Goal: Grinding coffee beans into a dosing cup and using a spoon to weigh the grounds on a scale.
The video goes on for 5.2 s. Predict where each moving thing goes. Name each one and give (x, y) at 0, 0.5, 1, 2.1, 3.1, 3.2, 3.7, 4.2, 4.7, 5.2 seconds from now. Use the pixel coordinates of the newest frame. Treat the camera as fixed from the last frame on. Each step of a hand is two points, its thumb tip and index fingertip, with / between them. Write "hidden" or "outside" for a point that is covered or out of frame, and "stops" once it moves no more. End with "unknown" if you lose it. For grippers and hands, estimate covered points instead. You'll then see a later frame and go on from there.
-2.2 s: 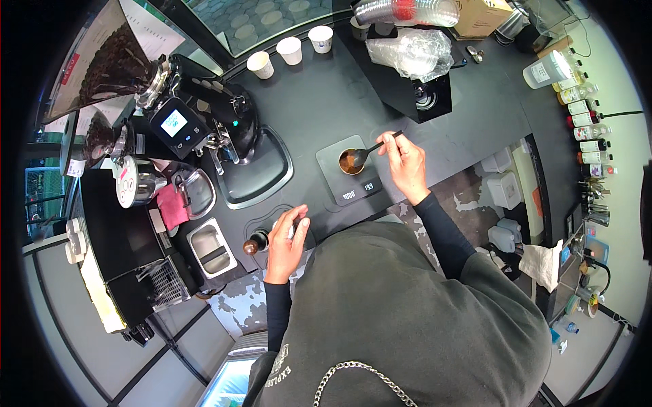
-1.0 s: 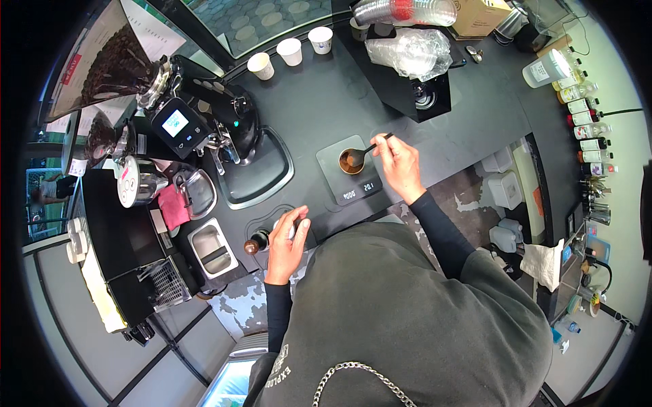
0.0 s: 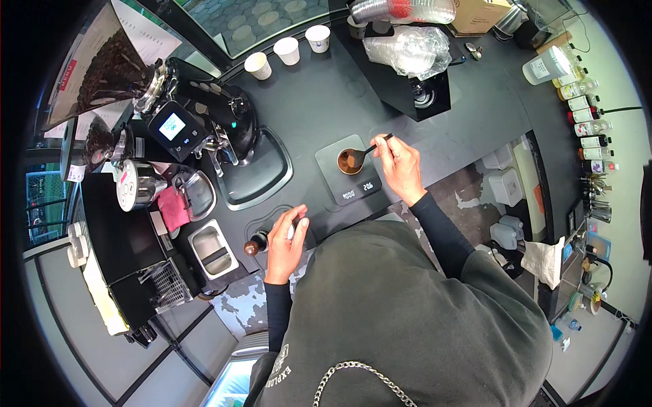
black spoon: (369, 151) (371, 148) (369, 151) (370, 156) (402, 130) (389, 122) (346, 112) (337, 117) (360, 171) (337, 189)
metal dosing cup with coffee grounds: (350, 162) (350, 162) (350, 162) (350, 162) (335, 176) (335, 174) (341, 190) (334, 199) (327, 199) (327, 199)
left hand: (306, 220)/(303, 208) (305, 221)/(303, 209) (306, 222)/(302, 210) (339, 200)/(318, 173) (349, 190)/(329, 160) (351, 189)/(330, 156) (352, 200)/(330, 165) (352, 212)/(333, 177) (344, 211)/(318, 177) (342, 212)/(319, 175)
right hand: (378, 142)/(377, 143) (381, 138)/(379, 143) (378, 146)/(376, 146) (377, 160)/(374, 155) (421, 138)/(407, 127) (413, 129)/(394, 117) (382, 113)/(359, 111) (373, 110)/(350, 113) (369, 155)/(368, 163) (338, 191)/(339, 189)

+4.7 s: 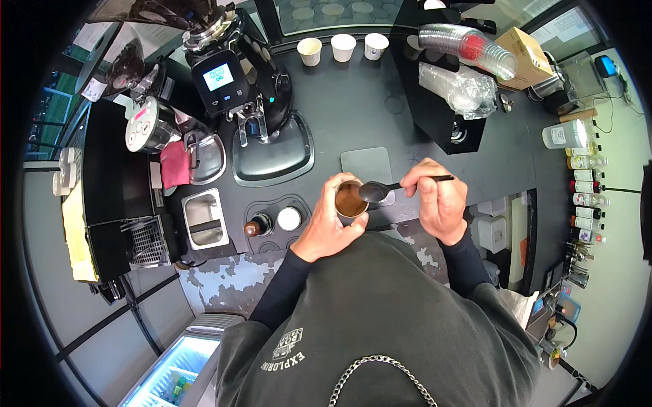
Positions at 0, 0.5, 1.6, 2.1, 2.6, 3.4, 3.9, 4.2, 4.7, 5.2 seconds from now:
black spoon: (403, 184) (370, 194) (382, 186) (385, 184) (410, 165) (439, 146) (422, 134) (423, 103) (399, 37) (387, 39)
metal dosing cup with coffee grounds: (350, 200) (352, 201) (356, 201) (357, 200) (363, 182) (375, 171) stops
left hand: (362, 216)/(348, 177) (360, 217)/(351, 176) (359, 216)/(357, 177) (361, 214)/(358, 176) (373, 198)/(363, 163) (297, 198)/(289, 166) (283, 215)/(285, 182) (267, 210)/(269, 180) (238, 220)/(243, 190) (225, 229)/(232, 197)
right hand: (418, 173)/(411, 179) (370, 196)/(371, 194) (399, 176)/(390, 184) (396, 175)/(386, 181) (431, 152)/(413, 160) (466, 139)/(445, 143) (453, 123)/(431, 129) (453, 101)/(432, 100) (415, 37)/(406, 38) (384, 35)/(395, 27)

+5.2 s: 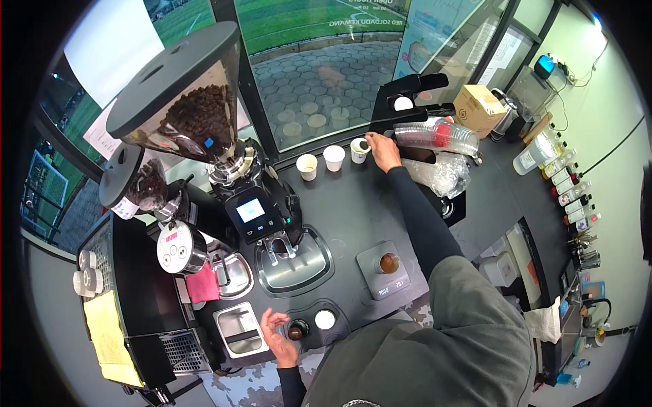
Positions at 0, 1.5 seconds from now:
left hand: (273, 337)/(268, 308) (368, 368)/(347, 334)
right hand: (365, 139)/(371, 127) (384, 264)/(382, 239)

